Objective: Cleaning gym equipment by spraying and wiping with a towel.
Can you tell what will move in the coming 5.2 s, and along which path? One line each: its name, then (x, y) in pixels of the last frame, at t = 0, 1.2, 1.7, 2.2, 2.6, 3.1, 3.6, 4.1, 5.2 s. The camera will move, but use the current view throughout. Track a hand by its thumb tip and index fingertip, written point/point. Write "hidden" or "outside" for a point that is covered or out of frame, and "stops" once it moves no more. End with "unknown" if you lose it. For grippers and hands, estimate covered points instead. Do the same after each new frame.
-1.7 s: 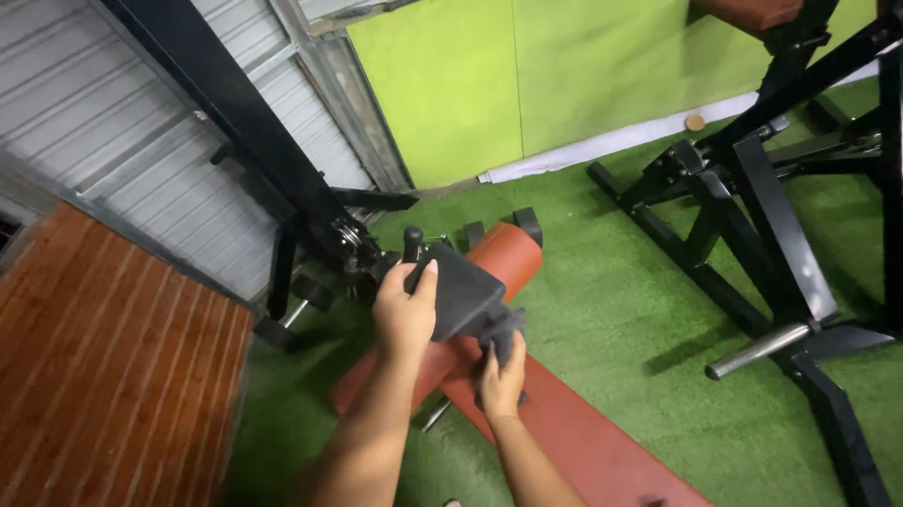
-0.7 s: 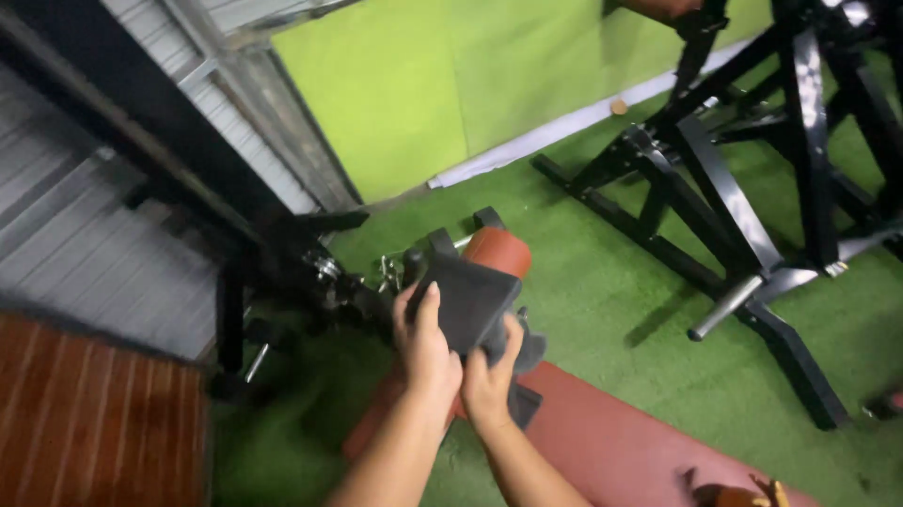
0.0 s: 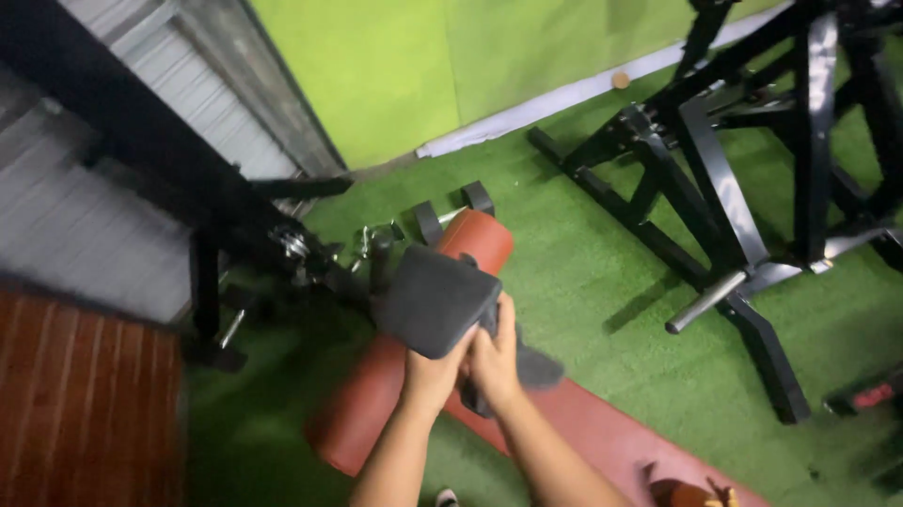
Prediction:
black lat pulldown bar with paddle grips: (451, 310) (472, 318) (443, 301) (440, 311) (454, 310) (467, 307) (467, 313) (475, 307) (471, 306)
dark gray towel: (525, 366) (510, 350) (486, 312) (488, 311) (495, 299) (505, 383) (491, 330) (506, 382) (523, 385)
left hand: (471, 329)/(462, 311) (455, 319)/(458, 311) (456, 312)/(459, 306) (446, 310)/(448, 293) (439, 304)/(438, 287) (431, 309)/(427, 289) (452, 313)/(452, 298) (459, 305)/(460, 294) (450, 304)/(451, 293)
right hand: (473, 332)/(480, 294) (518, 347)/(517, 320) (483, 327)/(495, 305) (480, 331)/(495, 317) (487, 335)/(502, 312) (503, 392)/(514, 375) (477, 360)/(495, 334) (517, 381)/(530, 360) (537, 374)/(535, 357)

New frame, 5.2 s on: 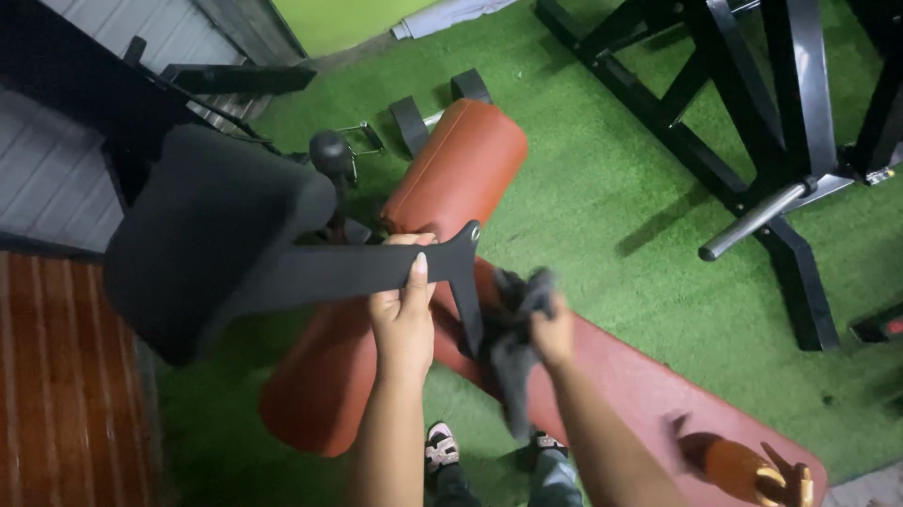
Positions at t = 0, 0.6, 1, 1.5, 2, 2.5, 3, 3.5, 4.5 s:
black lat pulldown bar with paddle grips: (451, 261) (456, 267) (442, 292) (442, 279) (480, 246) (535, 239) (546, 219) (607, 222) (623, 231)
dark gray towel: (519, 327) (511, 330) (440, 229) (464, 202) (430, 255) (486, 260) (484, 228) (562, 235) (557, 249)
left hand: (421, 260)/(422, 243) (429, 273)/(434, 258) (460, 305)/(442, 284) (448, 279)/(440, 255) (448, 262)/(429, 229) (491, 256)/(478, 211) (472, 242)/(456, 204) (572, 254)/(558, 222) (555, 278)/(547, 254)
right hand: (536, 314)/(534, 294) (525, 297)/(511, 293) (443, 254)/(423, 230) (443, 250)/(446, 217) (458, 288)/(458, 231) (519, 271)/(503, 249) (522, 237)/(520, 211) (609, 217)/(617, 142) (611, 249)/(636, 189)

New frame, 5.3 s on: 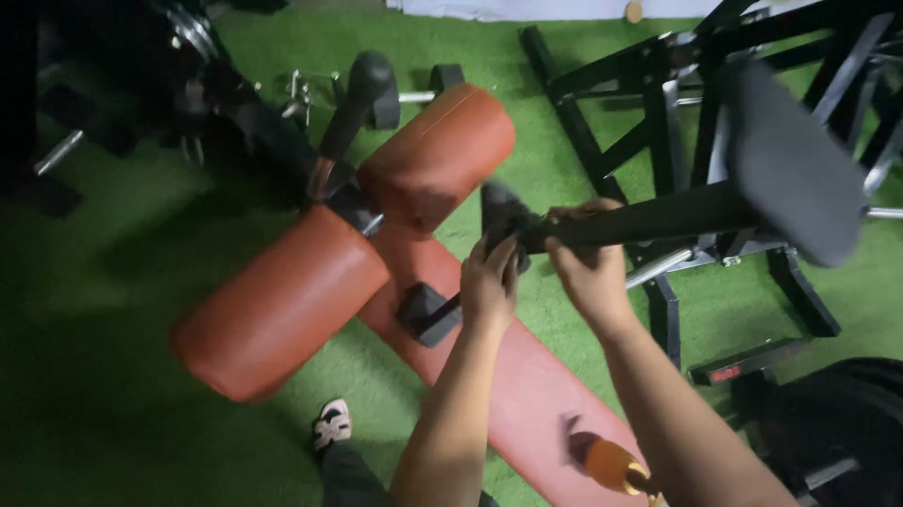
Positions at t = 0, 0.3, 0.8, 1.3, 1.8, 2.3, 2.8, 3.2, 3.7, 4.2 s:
black lat pulldown bar with paddle grips: (550, 232) (550, 237) (542, 236) (544, 231) (539, 232) (532, 235) (532, 241) (530, 244) (462, 298) (363, 313)
dark gray towel: (504, 223) (459, 283) (409, 317) (435, 299) (405, 300) (433, 277) (425, 304) (421, 285) (390, 372) (459, 201)
left hand: (513, 256)/(513, 235) (468, 311)/(463, 287) (395, 322)/(379, 313) (452, 300)/(449, 293) (402, 328)/(395, 330) (454, 293)/(437, 267) (417, 339)/(414, 325) (428, 297)/(410, 261) (519, 293)/(476, 206) (364, 292)/(335, 253)
right hand: (551, 245)/(576, 211) (562, 240)/(591, 207) (565, 244)/(595, 206) (563, 242)/(593, 203) (545, 247)/(572, 213) (529, 245)/(553, 213) (531, 255)/(556, 223) (514, 256)/(539, 230) (466, 293)/(461, 274) (475, 224)/(476, 200)

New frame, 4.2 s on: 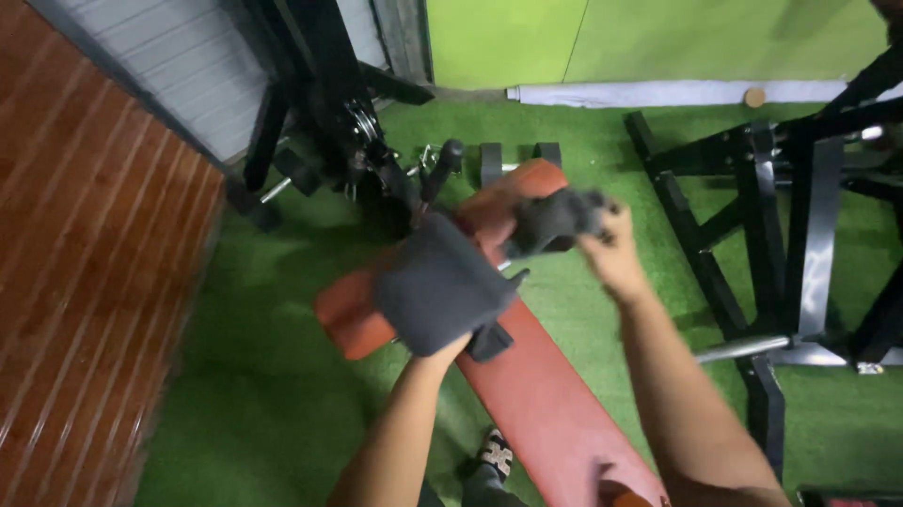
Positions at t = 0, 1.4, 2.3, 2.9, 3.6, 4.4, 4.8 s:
black lat pulldown bar with paddle grips: (473, 293) (391, 301) (428, 295) (443, 299) (449, 308) (432, 310) (422, 318)
dark gray towel: (556, 221) (443, 284) (468, 264) (488, 281) (544, 297) (526, 318) (520, 326)
left hand: (476, 276)/(457, 246) (422, 304)/(425, 283) (453, 307)/(447, 292) (475, 293)/(474, 284) (458, 309)/(450, 309) (455, 305)/(440, 300) (450, 311)/(426, 308)
right hand: (569, 241)/(571, 221) (460, 314)/(462, 268) (487, 295)/(495, 265) (488, 298)/(498, 275) (541, 309)/(540, 287) (506, 337)/(510, 334) (498, 352)/(507, 338)

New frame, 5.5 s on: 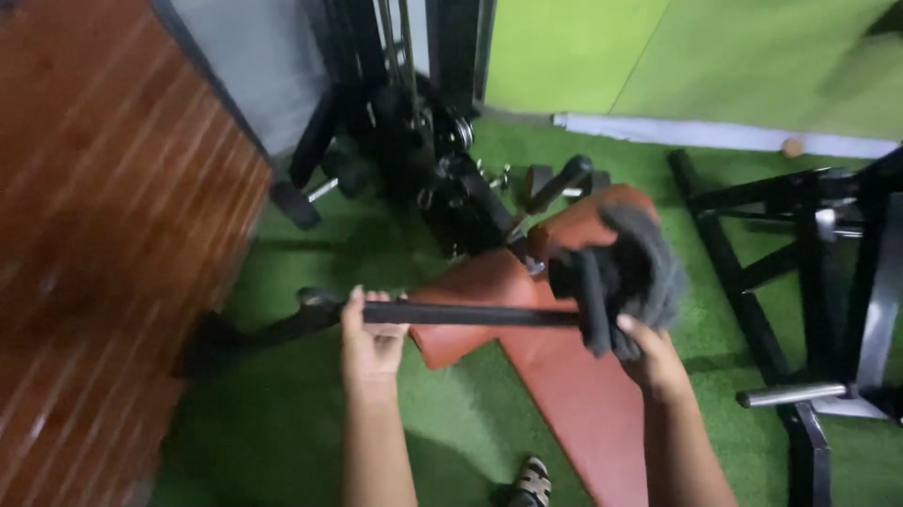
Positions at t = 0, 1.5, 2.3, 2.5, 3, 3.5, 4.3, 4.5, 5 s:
black lat pulldown bar with paddle grips: (388, 311) (310, 156) (208, 90) (209, 69) (313, 98) (361, 127) (369, 122) (373, 119) (379, 130)
dark gray towel: (638, 275) (243, 48) (193, 6) outside (309, 37) (378, 92) (395, 102) (397, 97) (403, 90)
left hand: (357, 293)/(366, 296) (265, 157)/(282, 146) (230, 65)/(257, 59) (217, 53)/(246, 46) (303, 87)/(326, 97) (362, 128)/(359, 131) (371, 124)/(372, 119) stops
right hand: (620, 321)/(616, 287) (273, 100)/(257, 61) (191, 39)/(193, 18) (206, 26)/(206, 2) (303, 52)/(309, 42) (368, 99)/(375, 102) (385, 104)/(393, 107) (388, 101)/(396, 106) (394, 94)/(406, 89)

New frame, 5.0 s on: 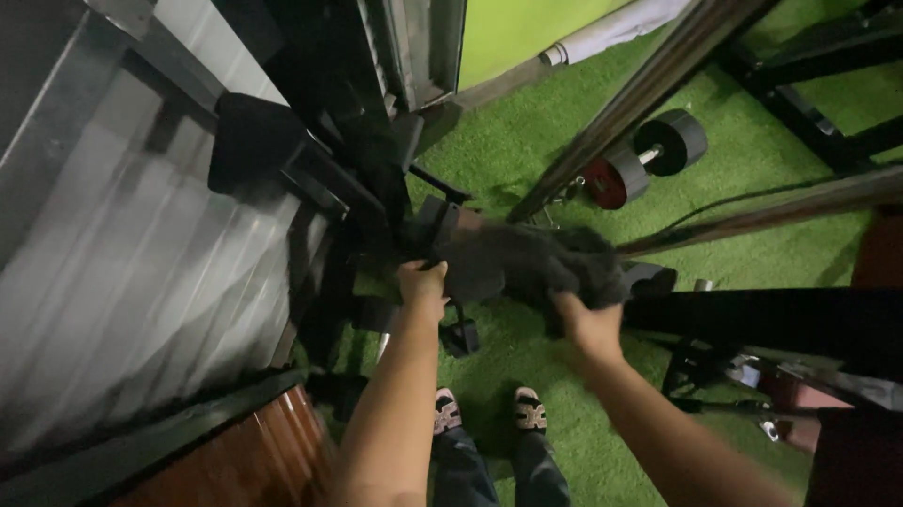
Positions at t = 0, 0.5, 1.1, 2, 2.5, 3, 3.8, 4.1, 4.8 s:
black lat pulldown bar with paddle grips: (463, 276) (443, 260) (434, 259) (434, 259) (434, 259) hidden hidden hidden hidden
dark gray towel: (557, 265) (526, 274) (566, 329) outside outside outside outside outside outside
left hand: (447, 265)/(426, 262) (443, 262)/(415, 251) (504, 337)/(506, 329) outside outside outside outside outside outside
right hand: (550, 287)/(557, 257) (544, 290)/(553, 276) (608, 336)/(567, 340) outside outside outside outside outside outside

